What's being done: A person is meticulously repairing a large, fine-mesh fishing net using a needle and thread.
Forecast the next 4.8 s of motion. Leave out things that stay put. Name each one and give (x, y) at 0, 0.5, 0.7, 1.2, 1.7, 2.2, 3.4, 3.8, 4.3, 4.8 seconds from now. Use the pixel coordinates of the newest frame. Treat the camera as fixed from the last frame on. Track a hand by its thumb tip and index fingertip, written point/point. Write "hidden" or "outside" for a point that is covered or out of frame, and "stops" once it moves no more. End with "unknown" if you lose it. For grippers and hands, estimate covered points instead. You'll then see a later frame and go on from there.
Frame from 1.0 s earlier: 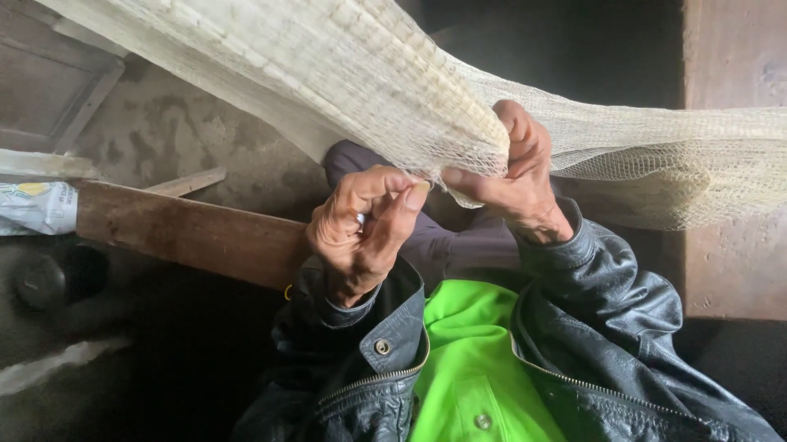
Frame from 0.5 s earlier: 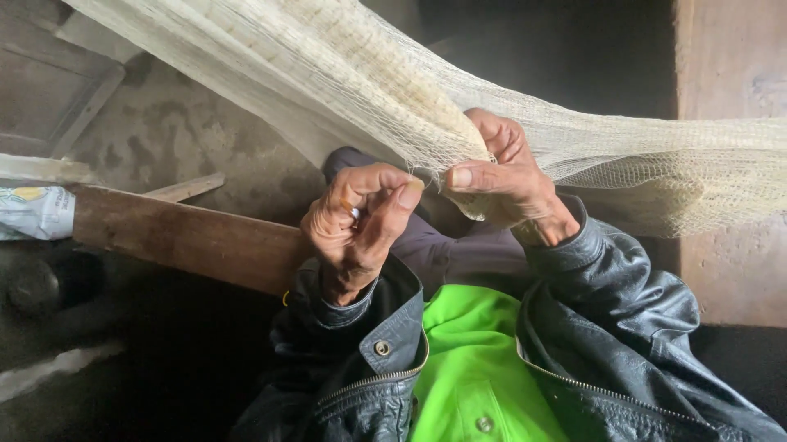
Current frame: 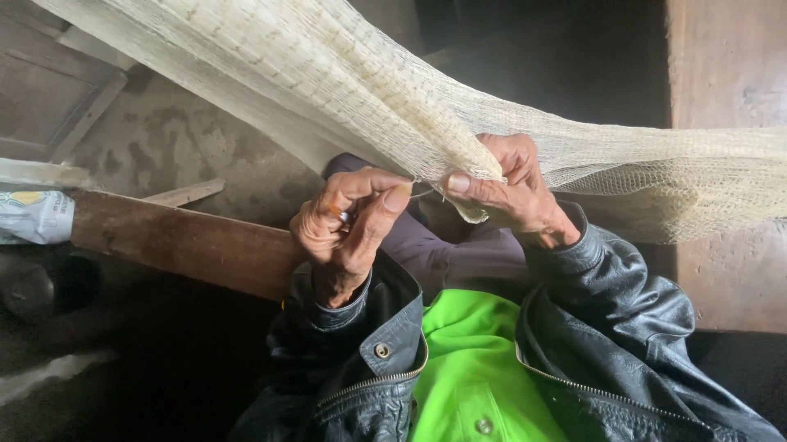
orange netting needle with white thread: (342, 216) (326, 227) (308, 237) (335, 234) (353, 218) (366, 224) (373, 231) (379, 260) (387, 263) (401, 261)
left hand: (396, 179)/(389, 161) (370, 205)/(375, 201) (342, 222)/(358, 251) (387, 201)/(396, 184) (424, 181)/(410, 168) (421, 180)/(414, 169) (424, 180)/(422, 170) (432, 208)/(441, 203) (437, 213)/(442, 209) (445, 213)/(447, 212)
right hand: (450, 197)/(455, 185) (464, 183)/(465, 172) (462, 177)/(465, 168) (461, 177)/(463, 171) (458, 174)/(461, 173) (448, 176)/(452, 178) (446, 176)/(449, 174) (449, 176)/(453, 175) (442, 185)/(449, 175) (447, 187)/(455, 181)

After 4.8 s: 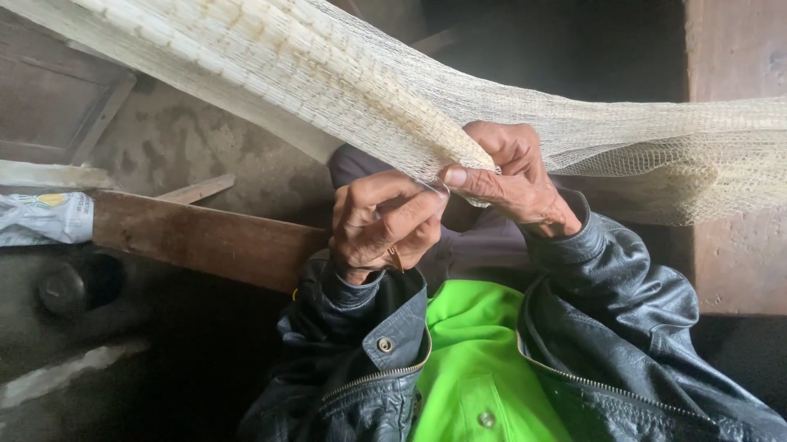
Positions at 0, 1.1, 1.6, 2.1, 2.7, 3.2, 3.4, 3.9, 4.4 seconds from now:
orange netting needle with white thread: (393, 254) (337, 264) (337, 251) (316, 229) (367, 257) (404, 256) (407, 259) (392, 260) (366, 264)
left hand: (438, 204)/(439, 203) (409, 231)/(398, 232) (413, 219)/(403, 218) (389, 200)/(387, 195) (430, 213)/(429, 206) (425, 204)/(436, 193) (432, 205)/(443, 193) (440, 219)/(451, 204) (423, 221)/(421, 211)

